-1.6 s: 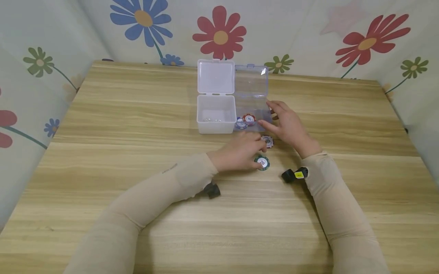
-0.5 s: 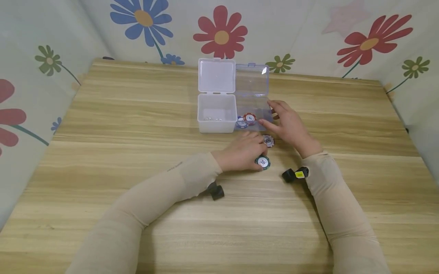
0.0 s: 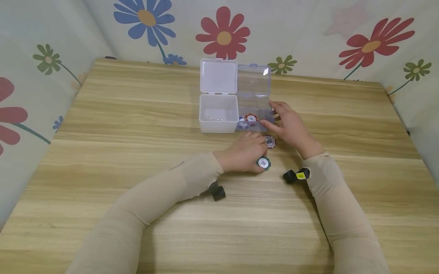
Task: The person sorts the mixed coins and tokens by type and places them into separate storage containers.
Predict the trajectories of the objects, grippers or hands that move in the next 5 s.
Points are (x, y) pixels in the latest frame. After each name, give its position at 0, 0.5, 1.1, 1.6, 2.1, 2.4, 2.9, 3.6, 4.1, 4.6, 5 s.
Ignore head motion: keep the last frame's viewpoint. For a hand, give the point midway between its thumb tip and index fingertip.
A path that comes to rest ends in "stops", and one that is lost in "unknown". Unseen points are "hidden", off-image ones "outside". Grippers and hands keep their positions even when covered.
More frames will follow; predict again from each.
green 20 poker chip: (263, 163) (264, 160) (263, 156) (260, 145) (257, 134) (253, 126) (252, 118) (250, 112) (247, 115) (245, 118) (245, 118)
left hand: (257, 163) (258, 160) (257, 156) (255, 145) (250, 135) (247, 128) (246, 118) (244, 114) stops

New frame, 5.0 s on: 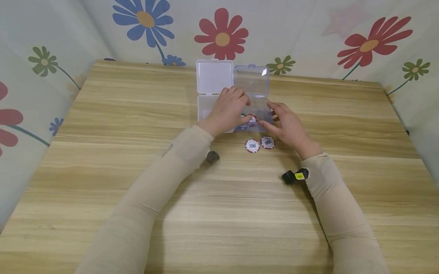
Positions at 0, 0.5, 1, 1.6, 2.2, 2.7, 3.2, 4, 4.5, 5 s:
left hand: (244, 112) (246, 111) (247, 119) (250, 137) (249, 145) (249, 146) (247, 146) (246, 147) (247, 147) (248, 142)

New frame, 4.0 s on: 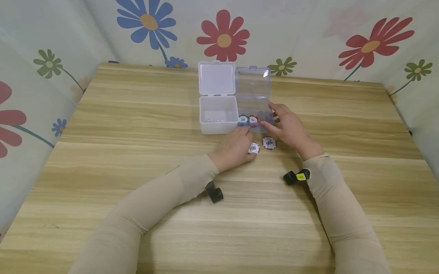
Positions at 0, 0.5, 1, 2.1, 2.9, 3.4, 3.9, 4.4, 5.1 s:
white and red 100 poker chip: (253, 148) (254, 150) (255, 143) (255, 115) stops
left hand: (248, 147) (249, 148) (249, 142) (249, 117) (249, 114) (249, 112) (250, 111) (250, 110) (252, 116)

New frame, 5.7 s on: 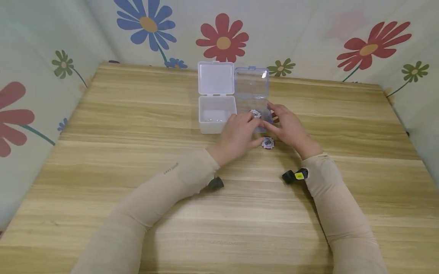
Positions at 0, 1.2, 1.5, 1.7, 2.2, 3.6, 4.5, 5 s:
left hand: (257, 134) (261, 144) (261, 144) (261, 145) (261, 145) (262, 148) (262, 140) (259, 136)

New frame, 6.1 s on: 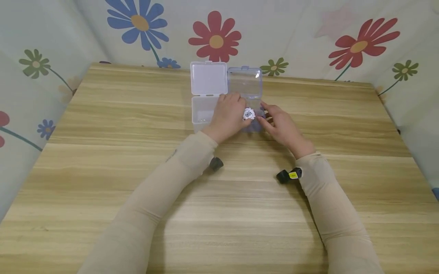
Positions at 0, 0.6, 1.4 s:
white and purple 500 poker chip: (249, 114) (250, 113) (252, 126)

